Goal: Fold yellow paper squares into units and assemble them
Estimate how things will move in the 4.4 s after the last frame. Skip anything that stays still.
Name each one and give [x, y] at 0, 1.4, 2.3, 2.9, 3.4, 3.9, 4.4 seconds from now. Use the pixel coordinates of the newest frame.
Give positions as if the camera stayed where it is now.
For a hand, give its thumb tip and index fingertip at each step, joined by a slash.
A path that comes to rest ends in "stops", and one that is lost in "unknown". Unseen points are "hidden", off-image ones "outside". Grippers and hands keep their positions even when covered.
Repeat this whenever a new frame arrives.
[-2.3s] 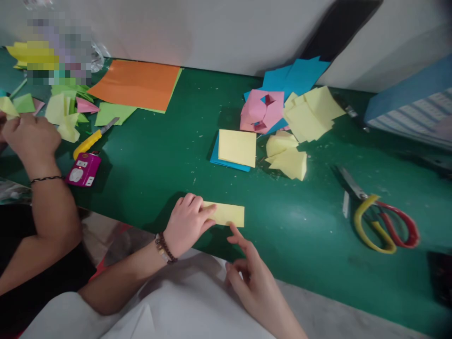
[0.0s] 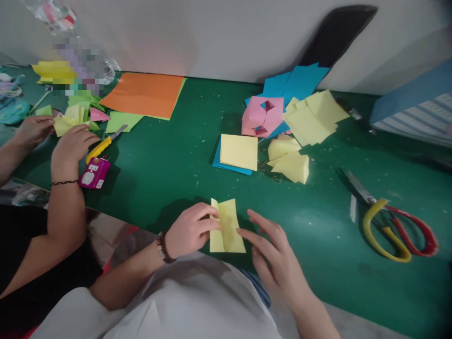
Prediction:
pale yellow paper square: [227, 227] [226, 216] stops
left hand: [209, 222]/[221, 229] [211, 215]/[224, 210] [212, 214]/[223, 209] [217, 218]/[222, 210] stops
right hand: [250, 245]/[235, 232] [237, 214]/[236, 210] [239, 215]/[236, 210] [240, 215]/[237, 209] [222, 257]/[219, 239] [247, 259]/[248, 247] [226, 224]/[227, 232]

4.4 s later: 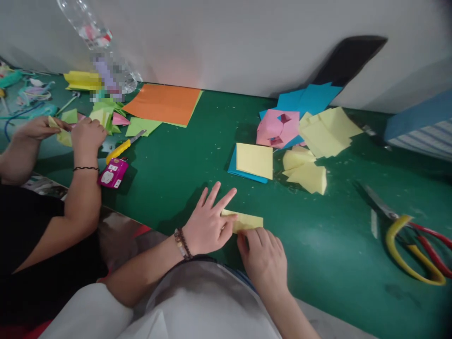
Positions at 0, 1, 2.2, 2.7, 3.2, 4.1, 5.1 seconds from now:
pale yellow paper square: [241, 222] [245, 229] [249, 216] stops
left hand: [230, 223]/[239, 219] [233, 230]/[240, 222] [236, 230]/[243, 228] [237, 233]/[247, 230] [235, 232]/[246, 229] [232, 230]/[246, 229] [243, 227]/[246, 228]
right hand: [242, 231]/[243, 239] [259, 233]/[269, 220] [257, 234]/[255, 228] [256, 230]/[254, 230] [257, 229]/[253, 228] [257, 229]/[250, 225] [256, 229]/[250, 224]

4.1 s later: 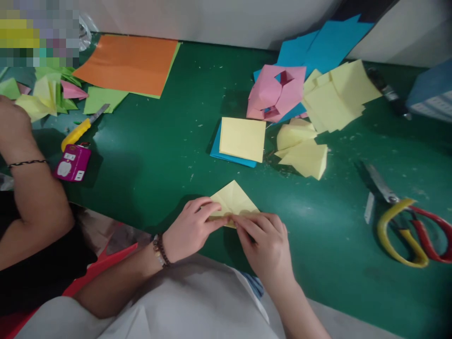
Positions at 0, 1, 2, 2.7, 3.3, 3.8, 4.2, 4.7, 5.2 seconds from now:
pale yellow paper square: [232, 202] [233, 203] [236, 208] [237, 207] [238, 209] [228, 220] [230, 218] [231, 213] [230, 211]
left hand: [212, 223]/[228, 220] [224, 219]/[228, 218] [223, 219]/[228, 219] [213, 213]/[227, 218] [220, 220]/[224, 219] [210, 238]/[221, 235] [210, 252]/[218, 236] [209, 252]/[218, 235] [213, 254]/[227, 237]
right hand: [239, 220]/[233, 216] [238, 220]/[232, 215] [243, 257]/[242, 249] [229, 224]/[230, 232] [276, 221]/[267, 208] [252, 246]/[238, 240] [256, 245]/[242, 240] [241, 228]/[238, 227] [239, 225]/[235, 222]

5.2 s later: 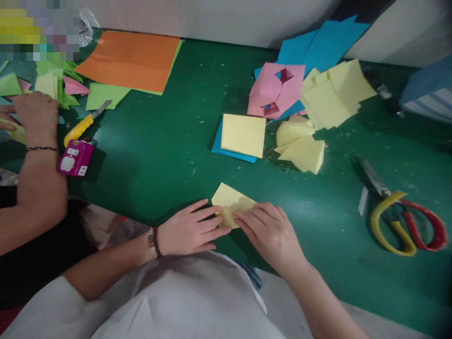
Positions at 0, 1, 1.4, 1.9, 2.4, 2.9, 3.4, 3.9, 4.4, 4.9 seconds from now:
left hand: [215, 245]/[228, 229] [215, 245]/[227, 229] [216, 247]/[227, 229] [216, 245]/[228, 229] [216, 244]/[231, 217] [216, 242]/[231, 218] [214, 244]/[223, 232] [217, 244]/[226, 222] [217, 240]/[225, 226] [218, 240]/[231, 227]
right hand: [240, 217]/[237, 215] [240, 216]/[236, 214] [240, 251]/[235, 236] [245, 250]/[246, 240] [242, 228]/[243, 231] [231, 231]/[231, 235] [253, 222]/[251, 217] [261, 227]/[249, 225] [248, 216]/[242, 212] [245, 213]/[242, 214]

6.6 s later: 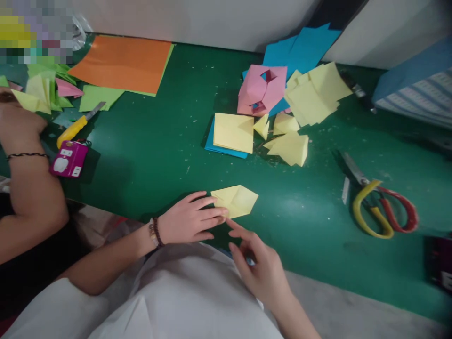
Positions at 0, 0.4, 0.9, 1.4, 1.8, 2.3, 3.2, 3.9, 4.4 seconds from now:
pale yellow paper square: [234, 201] [234, 201] [235, 201] [236, 201] [232, 203] [228, 202] [226, 208] stops
left hand: [215, 237]/[225, 220] [216, 236]/[225, 220] [215, 237]/[230, 217] [216, 237]/[229, 213] [213, 239]/[219, 221] [213, 239]/[221, 215] [213, 242]/[218, 223] [213, 246]/[225, 224] [212, 246]/[222, 224]
right hand: [235, 242]/[231, 235] [235, 240]/[235, 229] [247, 219]/[250, 219] [223, 223]/[223, 228] [262, 209]/[252, 205] [250, 224]/[237, 219] [240, 220]/[234, 214] [237, 216]/[229, 213] [236, 215]/[230, 213]

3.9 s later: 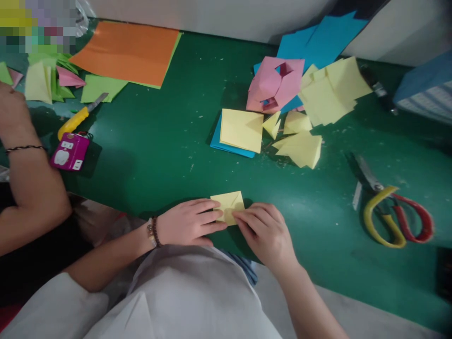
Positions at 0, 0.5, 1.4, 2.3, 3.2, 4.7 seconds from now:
left hand: [214, 247]/[227, 225] [213, 247]/[224, 225] [216, 248]/[225, 226] [219, 253]/[230, 213] [215, 251]/[229, 227] [223, 202]/[232, 184]
right hand: [240, 218]/[232, 215] [239, 216]/[233, 214] [250, 246]/[248, 240] [224, 227]/[223, 236] [248, 220]/[247, 212] [242, 202]/[237, 186]

